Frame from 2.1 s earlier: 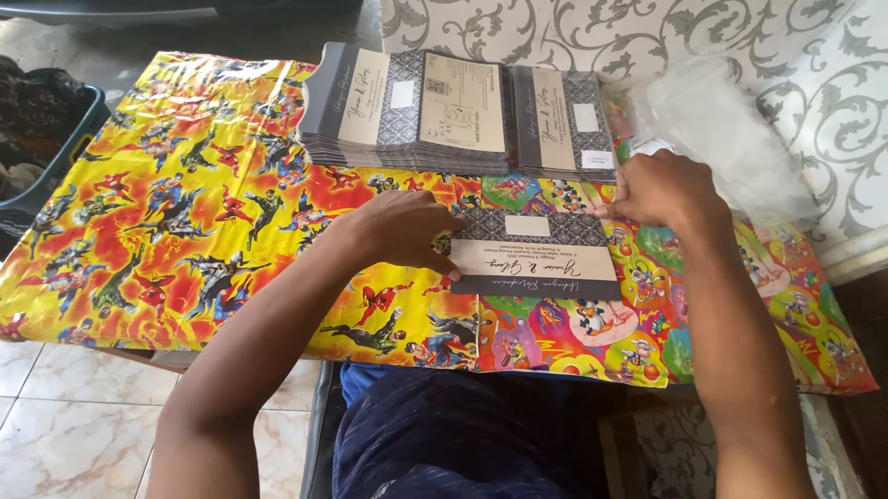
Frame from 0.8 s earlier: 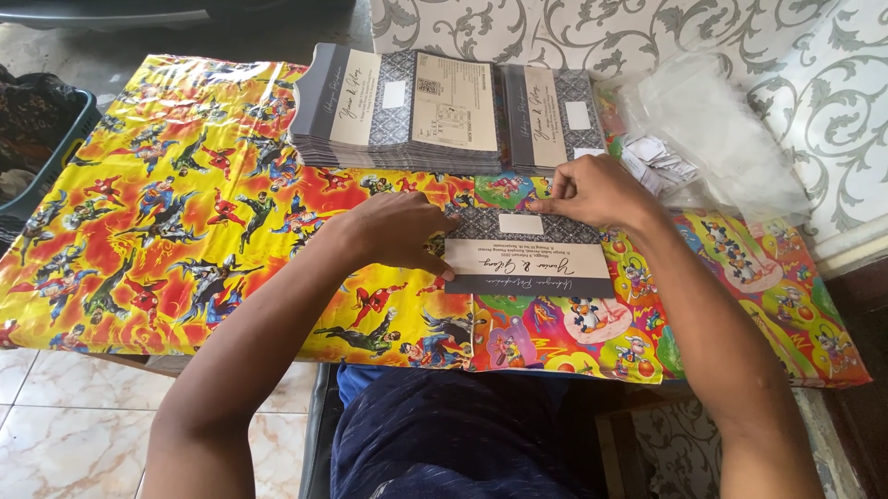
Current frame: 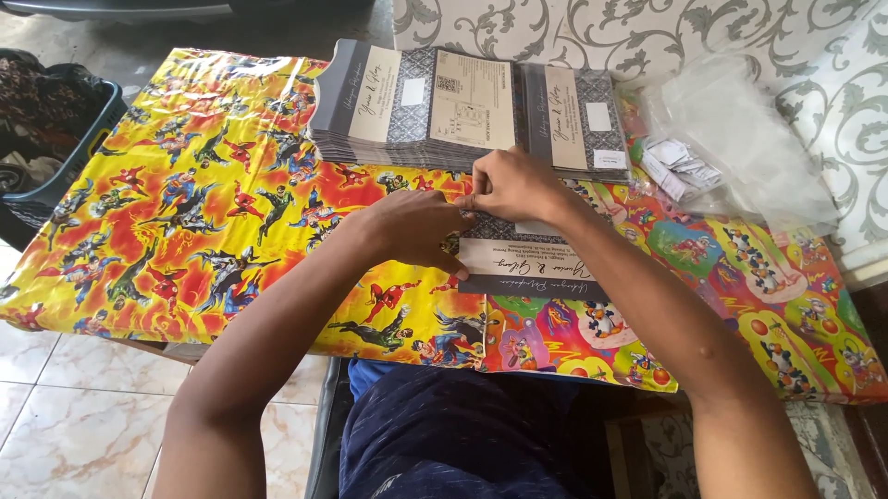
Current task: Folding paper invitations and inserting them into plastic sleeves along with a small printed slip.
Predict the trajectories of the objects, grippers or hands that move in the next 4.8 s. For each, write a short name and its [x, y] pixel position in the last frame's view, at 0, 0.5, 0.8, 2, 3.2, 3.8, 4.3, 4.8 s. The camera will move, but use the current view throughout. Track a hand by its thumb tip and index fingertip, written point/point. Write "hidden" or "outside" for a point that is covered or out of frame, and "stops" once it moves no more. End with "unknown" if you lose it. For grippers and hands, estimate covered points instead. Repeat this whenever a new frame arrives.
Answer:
navy and cream folded invitation: [538, 258] [540, 254] [540, 254] [572, 182] [580, 187] [569, 179] [541, 186] [533, 171]
left hand: [466, 279]/[463, 238] [467, 279]/[462, 238] [468, 279]/[460, 238] [498, 190]/[483, 202] [494, 180]/[493, 181] [490, 173]/[489, 181] [488, 167]/[475, 178] [477, 155]/[465, 168]
right hand: [451, 208]/[484, 202] [519, 205]/[556, 204] [565, 210]/[596, 210] [621, 143]/[617, 137] [501, 165]/[508, 166] [509, 150]/[513, 163] [555, 120]/[563, 128] [622, 104]/[607, 116]

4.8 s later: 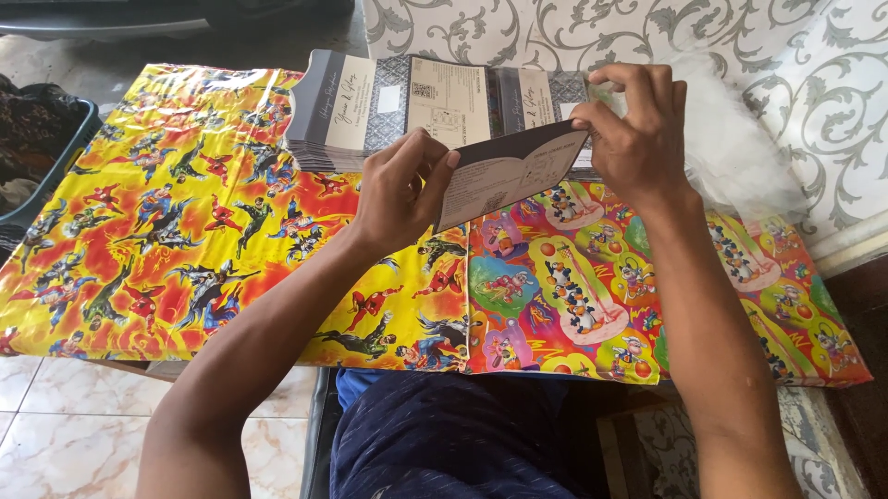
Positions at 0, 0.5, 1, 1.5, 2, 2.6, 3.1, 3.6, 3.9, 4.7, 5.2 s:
navy and cream folded invitation: [509, 175] [510, 170] [512, 165] [509, 174] [547, 180] [550, 189] [554, 189] [551, 191] [548, 191] [481, 165] [465, 154]
left hand: [452, 161]/[440, 174] [445, 157]/[433, 168] [441, 154]/[431, 166] [445, 155]/[434, 166] [492, 214]/[479, 211] [489, 211]/[479, 218] [485, 212]/[481, 218] [485, 206]/[483, 213] [485, 202]/[480, 214] [424, 137]/[421, 150] [399, 113]/[400, 133]
right hand: [592, 105]/[579, 117] [621, 103]/[597, 113] [614, 96]/[604, 102] [589, 104]/[587, 111] [477, 197]/[485, 195] [483, 191]/[483, 188] [473, 200]/[479, 190] [481, 193]/[487, 186] [485, 188]/[495, 181] [562, 113]/[567, 128] [573, 103]/[581, 123]

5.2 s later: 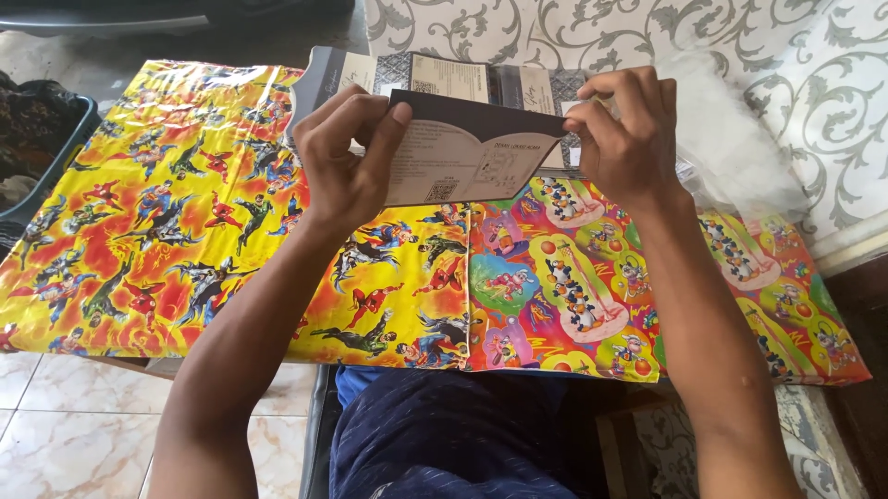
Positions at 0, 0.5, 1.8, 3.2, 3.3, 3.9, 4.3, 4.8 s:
navy and cream folded invitation: [465, 150] [313, 41] [394, 154] [392, 154] [391, 153] [390, 153] [390, 154] [374, 163]
clear plastic sleeve: hidden hidden hidden hidden hidden [716, 138] [721, 135] [546, 192]
clear plastic sleeve: hidden hidden hidden hidden hidden [719, 141] [726, 137] [555, 189]
left hand: [399, 108]/[400, 128] [294, 49]/[289, 81] [468, 225]/[451, 199] [466, 214]/[460, 192] [467, 213]/[460, 192] [468, 214]/[459, 196] [469, 213]/[459, 195] [488, 246]/[453, 106]
right hand: [574, 100]/[581, 120] [630, 83]/[628, 106] [779, 109]/[774, 110] [706, 149]/[723, 122] [705, 141]/[728, 127] [743, 121]/[752, 113] [742, 100]/[778, 95] [562, 193]/[554, 182]

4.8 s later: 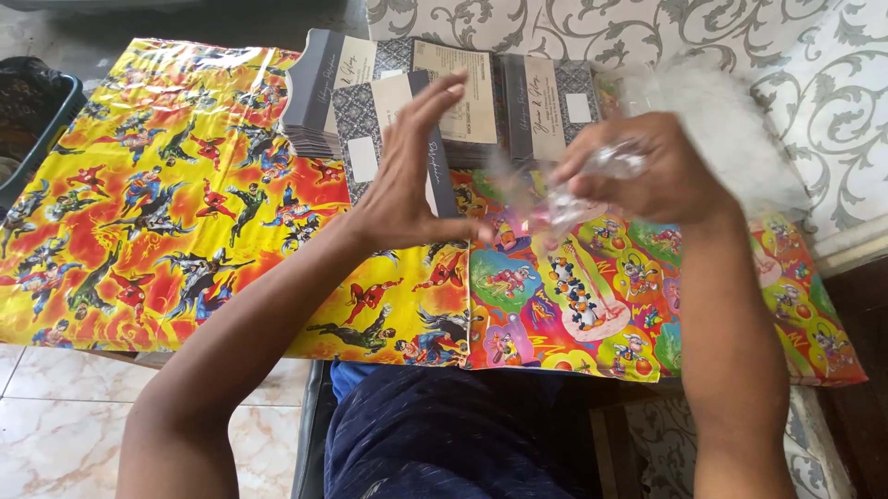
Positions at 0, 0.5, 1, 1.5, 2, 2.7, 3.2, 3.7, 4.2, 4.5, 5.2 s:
clear plastic sleeve: [555, 187] [535, 161] [547, 157] [550, 153] [523, 140] [484, 134] [439, 176] [429, 167] [427, 165] [428, 166] [436, 162]
clear plastic sleeve: [565, 184] [553, 161] [588, 147] [606, 146] [634, 141] [595, 154] [636, 177] [705, 133] [725, 151] [726, 152] hidden
left hand: [494, 241]/[463, 94] [488, 181]/[481, 182] [489, 167]/[474, 182] [494, 166]/[468, 187] [469, 148]/[467, 165] [483, 148]/[466, 92] [464, 138]/[472, 146] [420, 94]/[422, 104] [426, 110]/[423, 121] [427, 110]/[427, 115] [441, 126]/[443, 124]
right hand: [572, 189]/[564, 177] [587, 121]/[592, 122] [635, 92]/[646, 99] [642, 91]/[651, 95] [652, 123]/[653, 107] [581, 160]/[575, 150] [589, 132]/[585, 143] [762, 57]/[741, 77] [779, 124]/[800, 106] [736, 124]/[759, 114] [480, 175]/[484, 135]

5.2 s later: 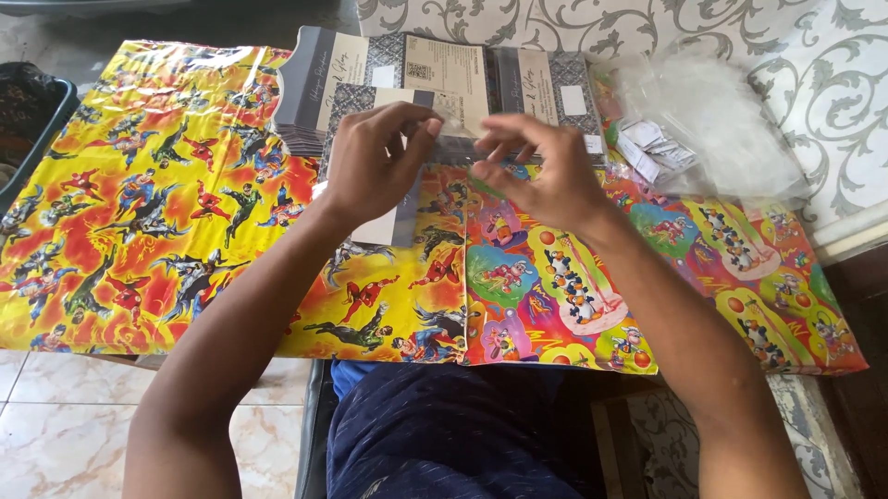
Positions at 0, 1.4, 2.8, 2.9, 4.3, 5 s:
navy and cream folded invitation: [375, 165] [375, 165] [409, 152] [461, 115] [559, 102] [551, 110]
clear plastic sleeve: [430, 159] [429, 219] [392, 170] [389, 156] [376, 139] [366, 134]
left hand: [434, 123]/[437, 121] [442, 153]/[466, 152] [359, 90]/[367, 65] [366, 98]/[375, 73] [433, 117]/[445, 90] [430, 128]/[441, 82]
right hand: [475, 171]/[477, 131] [491, 137]/[481, 142] [451, 193]/[446, 144] [501, 153]/[509, 92] [618, 68]/[619, 59] [602, 87]/[608, 50]

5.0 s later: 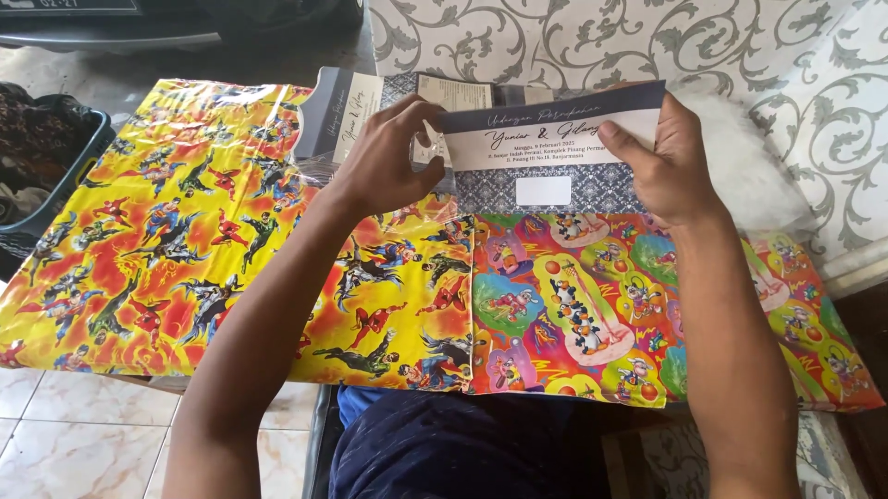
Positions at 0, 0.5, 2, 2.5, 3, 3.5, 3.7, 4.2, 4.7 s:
navy and cream folded invitation: [551, 150] [543, 161] [563, 153] [553, 158] [554, 156] [547, 158] [537, 141] [526, 141] [515, 146]
clear plastic sleeve: [377, 169] [376, 163] [403, 163] stops
left hand: [438, 163]/[448, 121] [451, 171]/[462, 131] [471, 247]/[465, 107] [487, 242]/[475, 118] [484, 239]/[469, 111] [489, 235]/[473, 118] [481, 222]/[461, 108] stops
right hand: [602, 126]/[606, 92] [588, 132]/[596, 124] [608, 125]/[614, 91] [597, 130]/[602, 98] [602, 127]/[608, 89] [593, 130]/[598, 99] [621, 111]/[632, 82] [617, 111]/[617, 94] [610, 112]/[607, 101]

